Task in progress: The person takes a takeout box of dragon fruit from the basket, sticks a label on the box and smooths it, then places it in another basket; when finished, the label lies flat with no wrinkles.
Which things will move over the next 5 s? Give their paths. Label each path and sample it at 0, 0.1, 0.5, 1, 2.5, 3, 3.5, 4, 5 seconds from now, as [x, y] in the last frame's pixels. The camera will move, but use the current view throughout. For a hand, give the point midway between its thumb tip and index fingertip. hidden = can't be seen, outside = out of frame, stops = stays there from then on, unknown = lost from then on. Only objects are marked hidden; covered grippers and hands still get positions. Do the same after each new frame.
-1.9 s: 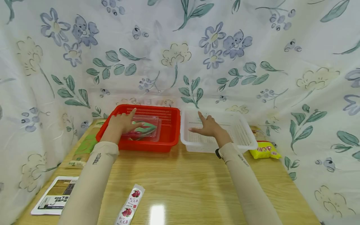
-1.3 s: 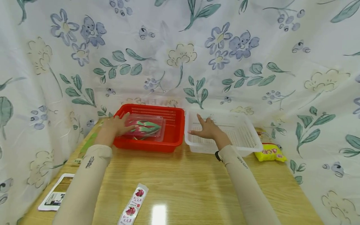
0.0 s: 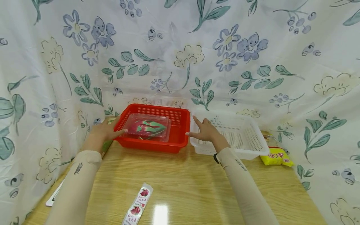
left hand: [119, 123] [118, 124] [115, 125] [113, 127] stops
right hand: [186, 126] [186, 126] [183, 127] [179, 128] [166, 131] [163, 133] [160, 133] [158, 132] [157, 127]

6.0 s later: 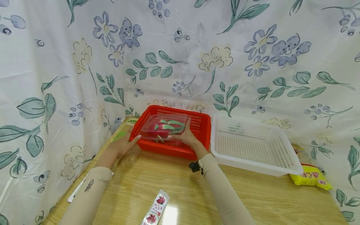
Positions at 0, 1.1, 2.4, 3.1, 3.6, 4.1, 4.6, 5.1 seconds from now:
clear plastic box of dragon fruit: [165, 126] [170, 123] [170, 121] [170, 121] [170, 121] [170, 123] stops
left hand: [133, 132] [132, 132] [152, 120] [150, 118] [150, 118] [149, 120] [150, 125] [151, 123]
right hand: [177, 126] [183, 123] [185, 121] [182, 122] [183, 122] [183, 123] [184, 124] [185, 126]

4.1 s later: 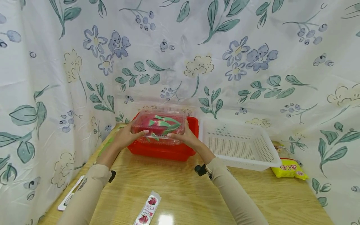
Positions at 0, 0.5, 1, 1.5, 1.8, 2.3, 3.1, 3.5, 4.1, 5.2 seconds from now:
clear plastic box of dragon fruit: [159, 125] [160, 126] [161, 126] [164, 127] [166, 127] [167, 127] [170, 128] [172, 129] [173, 131] [174, 132]
left hand: [139, 124] [140, 128] [141, 126] [144, 129] [145, 127] [146, 127] [148, 129] [149, 130] [152, 132] [152, 133]
right hand: [171, 125] [172, 126] [173, 127] [179, 128] [181, 128] [181, 128] [185, 129] [186, 130] [187, 131] [190, 132]

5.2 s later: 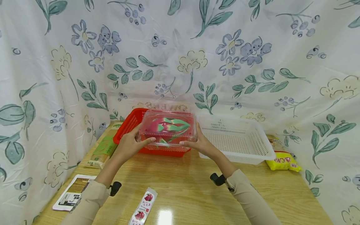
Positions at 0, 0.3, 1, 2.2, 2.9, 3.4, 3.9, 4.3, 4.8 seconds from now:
clear plastic box of dragon fruit: [168, 129] [169, 129] [170, 130] [171, 134] [172, 135] [172, 136] [173, 139] [174, 140] [174, 143]
left hand: [146, 130] [147, 131] [148, 131] [148, 138] [148, 139] [148, 139] [149, 143] [148, 144] [148, 146]
right hand: [184, 129] [185, 129] [188, 131] [188, 137] [191, 139] [192, 139] [193, 141] [194, 143] [194, 146]

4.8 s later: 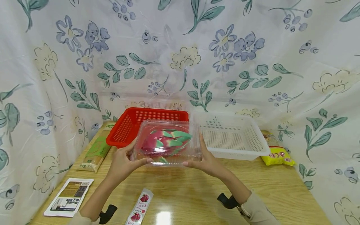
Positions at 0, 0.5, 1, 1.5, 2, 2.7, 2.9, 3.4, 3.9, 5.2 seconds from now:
clear plastic box of dragon fruit: [168, 142] [168, 144] [169, 146] [169, 147] [170, 149] [170, 151] [170, 151] [170, 153] [171, 155] [173, 159]
left hand: [142, 147] [142, 149] [143, 150] [143, 152] [144, 153] [144, 156] [143, 156] [144, 158] [145, 159] [147, 165]
right hand: [189, 145] [190, 148] [191, 150] [191, 151] [192, 153] [192, 154] [193, 154] [193, 156] [194, 157] [196, 163]

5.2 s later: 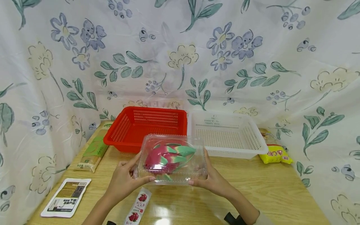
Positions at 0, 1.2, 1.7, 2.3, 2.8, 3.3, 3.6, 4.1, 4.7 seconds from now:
clear plastic box of dragon fruit: [171, 159] [172, 162] [172, 163] [174, 166] [174, 167] [174, 168] [175, 168] [176, 169] [178, 171]
left hand: [144, 164] [145, 167] [146, 169] [147, 171] [147, 173] [148, 173] [149, 173] [150, 174] [152, 175]
right hand: [194, 162] [194, 165] [194, 166] [195, 168] [196, 169] [196, 170] [196, 170] [197, 172] [199, 173]

